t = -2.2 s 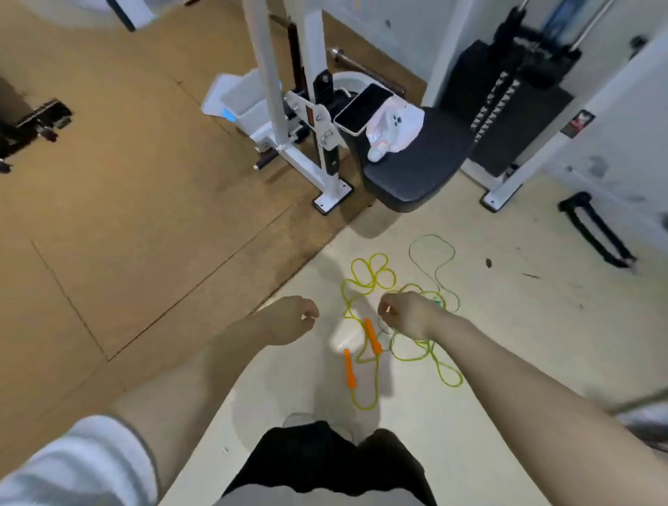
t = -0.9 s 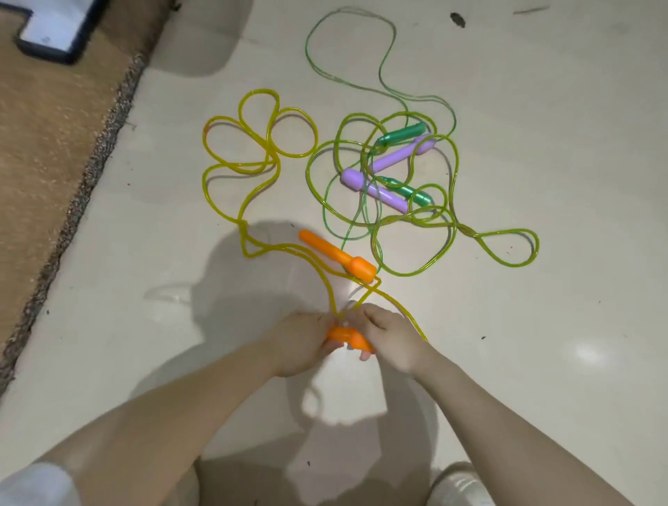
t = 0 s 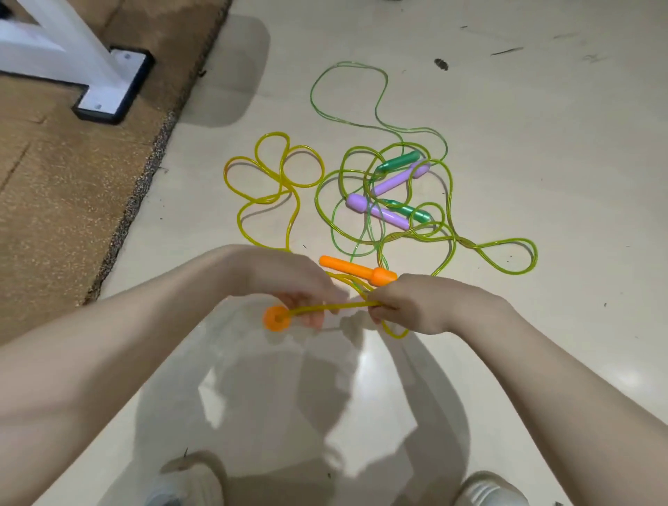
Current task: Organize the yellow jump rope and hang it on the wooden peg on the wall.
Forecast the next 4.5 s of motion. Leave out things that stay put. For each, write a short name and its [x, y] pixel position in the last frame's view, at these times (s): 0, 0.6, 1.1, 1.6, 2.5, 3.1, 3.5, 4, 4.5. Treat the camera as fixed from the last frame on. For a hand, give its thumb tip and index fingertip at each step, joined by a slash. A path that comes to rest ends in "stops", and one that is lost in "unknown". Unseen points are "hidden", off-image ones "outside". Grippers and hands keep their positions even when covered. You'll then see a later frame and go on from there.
yellow jump rope with orange handles: [318, 269] [315, 244] [321, 237] [323, 260] [322, 263] [312, 269] [336, 265] [316, 299] [352, 275]
left hand: [356, 303]/[334, 321] [254, 202]/[280, 192] [261, 230]/[247, 209] [256, 205]/[221, 185] [329, 232]/[368, 219] [279, 219]/[259, 187] [367, 289]/[401, 296] [277, 197]/[285, 182] [384, 295]/[397, 315]
right hand: [373, 308]/[374, 319] [395, 286]/[407, 297] [424, 205]/[381, 209] [381, 358]/[378, 366] [363, 264]/[383, 285] [354, 306]/[322, 289] [400, 210]/[407, 223] [338, 308]/[330, 320] [374, 214]/[374, 218]

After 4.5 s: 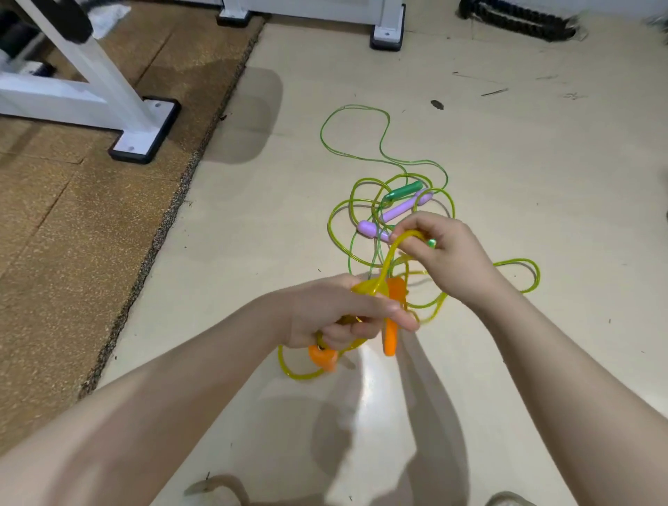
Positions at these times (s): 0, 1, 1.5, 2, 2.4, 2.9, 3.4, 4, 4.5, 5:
yellow jump rope with orange handles: [373, 292] [398, 348] [350, 310] [353, 335] [365, 334] [329, 328] [357, 341] outside hidden hidden
left hand: [405, 308]/[417, 326] [352, 274]/[357, 277] [338, 250]/[368, 233] [309, 276]/[313, 246] [354, 278]/[352, 295] [269, 218]/[276, 219] [308, 259]/[301, 234] outside unknown
right hand: [390, 237]/[391, 241] [356, 306]/[355, 311] [372, 319]/[383, 326] [393, 313]/[364, 292] [398, 293]/[391, 277] [346, 354]/[357, 365] [366, 282]/[379, 285] outside unknown

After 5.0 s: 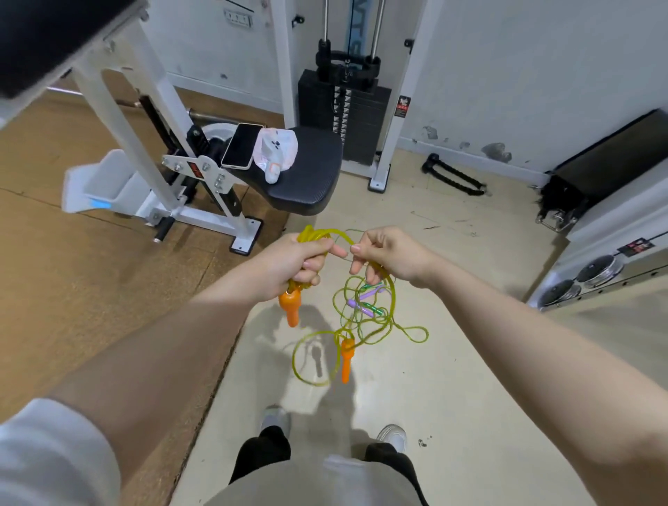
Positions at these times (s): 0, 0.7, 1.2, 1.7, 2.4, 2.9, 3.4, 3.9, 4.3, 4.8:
yellow jump rope with orange handles: [318, 276] [313, 258] [332, 251] [299, 197] [313, 206] [325, 233] [261, 183] [358, 211] [314, 196] [347, 249]
left hand: [332, 240]/[344, 255] [329, 223]/[349, 248] [354, 206]/[379, 240] [302, 133]/[321, 119] [293, 101]/[377, 156] [336, 164]/[371, 246] [290, 141]/[300, 146] [395, 176]/[441, 194] [355, 173]/[352, 185] [391, 210]/[379, 257]
right hand: [350, 247]/[358, 259] [367, 223]/[379, 216] [368, 199]/[364, 209] [354, 291]/[342, 279] [340, 216]/[333, 235] [376, 152]/[388, 164] [321, 294]/[315, 289] [368, 191]/[368, 210] [344, 266]/[351, 267] [355, 185]/[360, 231]

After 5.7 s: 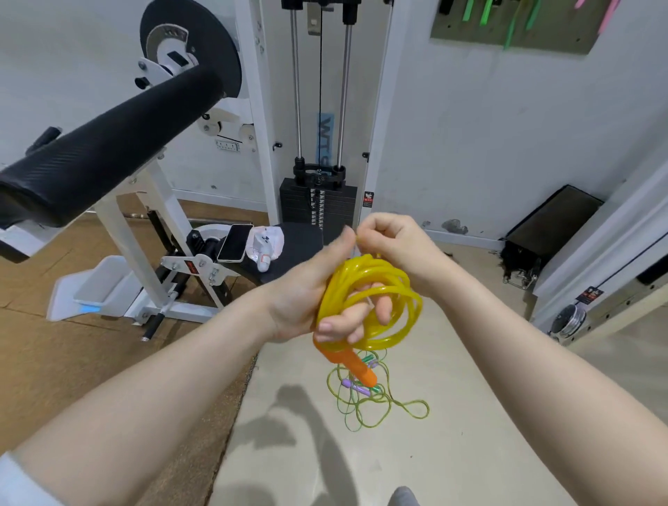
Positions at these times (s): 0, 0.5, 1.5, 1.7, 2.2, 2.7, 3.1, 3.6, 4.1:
yellow jump rope with orange handles: [367, 305] [338, 281] [310, 258] [314, 257] [383, 249] [422, 262] [440, 256] [459, 244] [464, 232]
left hand: [362, 229]/[390, 322] [330, 233]/[334, 280] [259, 229]/[293, 269] [275, 223]/[306, 267] [384, 229]/[383, 241] [419, 243]/[416, 251] [426, 247]/[423, 256] [449, 242]/[449, 250] [457, 222]/[447, 238]
right hand: [348, 238]/[359, 245] [376, 231]/[321, 269] [313, 244]/[317, 246] [321, 247]/[326, 249] [387, 235]/[381, 254] [464, 292]/[467, 281] [491, 174]/[475, 190] [492, 166]/[488, 170] [472, 222]/[450, 217]

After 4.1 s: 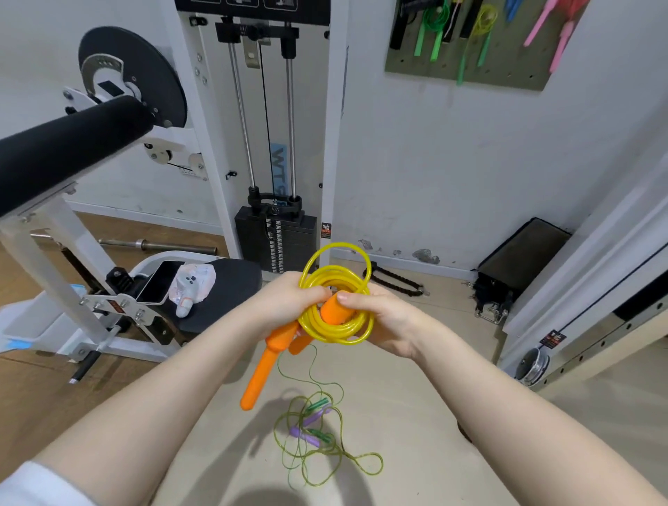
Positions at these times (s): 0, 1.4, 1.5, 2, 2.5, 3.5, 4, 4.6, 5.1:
yellow jump rope with orange handles: [336, 306] [356, 280] [359, 272] [363, 227] [435, 160] [482, 30] outside outside outside
left hand: [334, 291]/[328, 308] [365, 265]/[361, 277] [364, 259]/[365, 271] [366, 216]/[371, 222] [430, 149]/[428, 152] [480, 29]/[473, 32] outside outside outside
right hand: [331, 300]/[316, 289] [390, 233]/[345, 260] [396, 226]/[353, 253] [358, 229]/[346, 234] [424, 183]/[433, 184] [484, 34]/[477, 16] outside outside outside

